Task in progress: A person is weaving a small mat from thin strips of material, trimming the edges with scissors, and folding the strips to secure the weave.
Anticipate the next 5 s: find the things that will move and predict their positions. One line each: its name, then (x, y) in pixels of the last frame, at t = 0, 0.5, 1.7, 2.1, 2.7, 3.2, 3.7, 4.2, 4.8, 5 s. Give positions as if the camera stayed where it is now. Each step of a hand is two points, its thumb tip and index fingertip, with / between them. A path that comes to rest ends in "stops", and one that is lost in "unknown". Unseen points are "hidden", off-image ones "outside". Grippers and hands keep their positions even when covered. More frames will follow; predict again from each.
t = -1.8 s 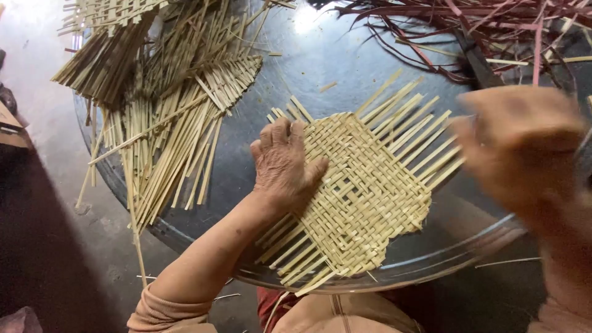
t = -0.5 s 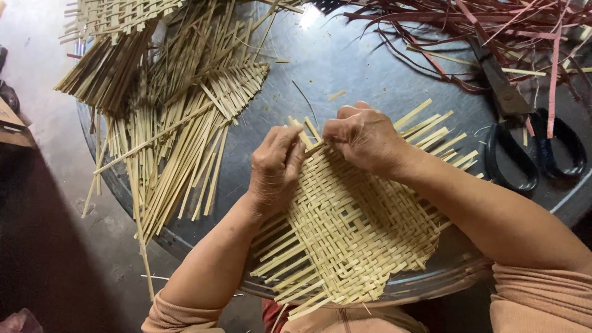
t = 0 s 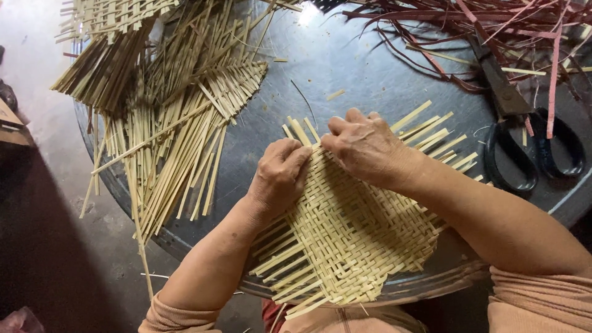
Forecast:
small woven bamboo mat with fringed edges: (352, 218) (354, 219) (356, 217) (356, 222) (358, 225) stops
left hand: (309, 159)/(311, 153) (310, 160)/(308, 159) (290, 147)/(294, 129) (296, 131)/(283, 106) (297, 144)/(300, 149) (278, 145)/(266, 119) (300, 177)/(294, 174) (302, 178)/(293, 178) (275, 159)/(272, 165) (290, 169)/(292, 179)
right hand: (336, 145)/(336, 150) (336, 147)/(338, 138) (320, 144)/(323, 141) (331, 148)/(319, 144) (319, 145)/(319, 144) (316, 156)/(321, 159) (315, 164)/(324, 164) (316, 163)/(323, 163) (324, 161)/(324, 151) (328, 161)/(327, 153)

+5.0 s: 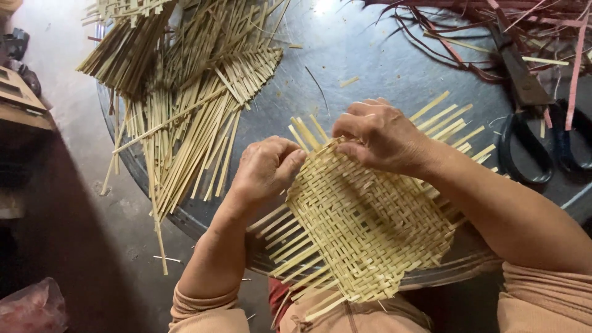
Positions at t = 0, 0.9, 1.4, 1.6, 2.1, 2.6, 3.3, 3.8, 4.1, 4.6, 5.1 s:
left hand: (302, 152)/(303, 162) (312, 145)/(310, 135) (318, 149)/(318, 136) (320, 149)/(319, 136) (322, 144)/(322, 131) (321, 146)/(324, 136) (315, 134)/(323, 135) (321, 144)/(321, 145) (323, 148)/(323, 142) (321, 150)/(308, 122) (322, 151)/(316, 132)
right hand: (339, 146)/(338, 139) (336, 132)/(326, 116) (344, 127)/(323, 101) (343, 130)/(324, 105) (344, 117)/(317, 98) (331, 128)/(328, 128) (349, 132)/(346, 138) (349, 137)/(347, 141) (347, 139)/(345, 141) (344, 136)/(335, 132) (346, 127)/(333, 111)

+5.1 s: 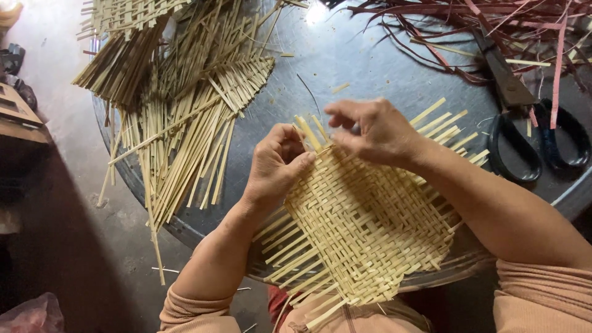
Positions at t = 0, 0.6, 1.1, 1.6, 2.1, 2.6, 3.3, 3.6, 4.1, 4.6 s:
left hand: (315, 157)/(308, 139) (308, 145)/(308, 144) (321, 165)/(321, 166) (291, 133)/(295, 136) (318, 161)/(318, 152) (326, 170)/(322, 180) (314, 157)/(309, 166) (309, 153)/(314, 157) (317, 164)/(315, 171) (316, 160)/(317, 166)
right hand: (337, 133)/(324, 118) (333, 143)/(325, 135) (337, 141)/(331, 131) (332, 144)/(324, 134) (322, 149)/(316, 143) (331, 140)/(325, 130) (301, 137)/(296, 135) (314, 142)/(317, 152) (318, 155)/(302, 149) (316, 143)/(305, 146)

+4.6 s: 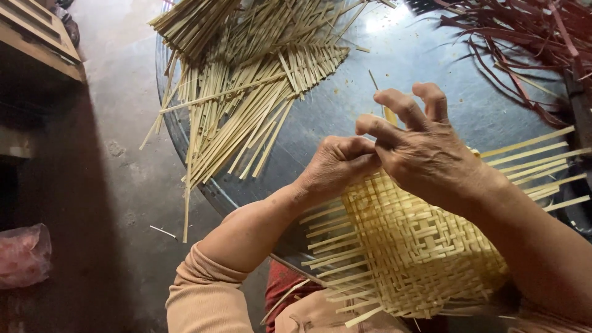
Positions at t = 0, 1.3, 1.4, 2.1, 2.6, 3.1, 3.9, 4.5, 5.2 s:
left hand: (383, 157)/(383, 164) (383, 155)/(385, 160) (381, 156)/(388, 154) (380, 150)/(386, 149) (376, 148)/(383, 154) (380, 152)/(384, 152) (379, 154)/(377, 153) (375, 132)/(383, 118) (372, 151)/(369, 149)
right hand: (388, 141)/(377, 141) (393, 140)/(380, 140) (387, 138)/(375, 135) (385, 125)/(380, 130) (390, 133)/(388, 140) (448, 94)/(434, 98) (402, 134)/(396, 130) (395, 137)/(391, 136) (393, 159)/(391, 151)

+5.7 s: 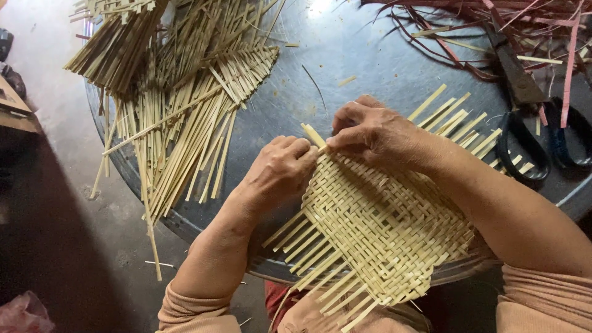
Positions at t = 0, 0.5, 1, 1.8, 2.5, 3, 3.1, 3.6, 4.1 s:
small woven bamboo mat with fringed edges: (387, 216) (391, 221) (391, 221) (404, 228) stops
left hand: (313, 159)/(311, 158) (318, 155)/(316, 160) (319, 154)/(325, 157) (336, 162)/(339, 165) (331, 171)/(336, 168) (328, 169)/(333, 171) (328, 170)/(330, 176) (331, 171)/(333, 174) (331, 169)/(334, 170)
right hand: (347, 150)/(332, 152) (342, 150)/(339, 153) (348, 148)/(341, 141) (349, 148)/(358, 158) (359, 161)/(366, 163) (360, 157)/(361, 164) (360, 161)/(362, 163) (359, 163)/(363, 163) (361, 156)/(358, 163)

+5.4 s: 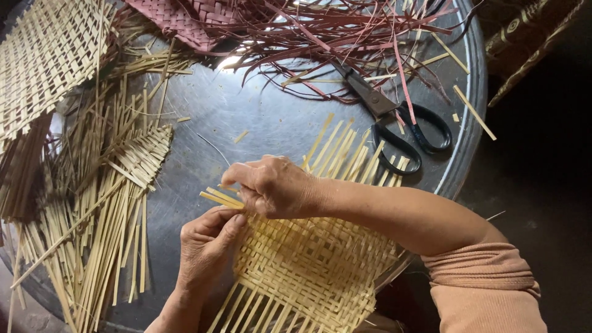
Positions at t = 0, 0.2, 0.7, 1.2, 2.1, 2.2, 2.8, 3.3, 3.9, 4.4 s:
small woven bamboo mat with fringed edges: (316, 250) (318, 249) (309, 249) (303, 250) (250, 91) (231, 103) (195, 141) (199, 159) (210, 167) (219, 168)
left hand: (243, 219)/(246, 215) (245, 221)/(248, 224) (243, 221)/(249, 215) (237, 224)/(244, 208) (201, 210)/(200, 167) (201, 208)/(204, 199) (171, 204)/(173, 189) (173, 205)/(181, 185) (191, 211)/(176, 194) (185, 198)/(195, 204)
right hand: (244, 188)/(229, 183) (250, 190)/(223, 181) (241, 181)/(219, 172) (254, 182)/(227, 175) (327, 31)/(338, 17) (310, 47)/(318, 30) (275, 94)/(269, 99) (276, 99)/(266, 89) (268, 99)/(251, 87) (266, 98)/(257, 92)

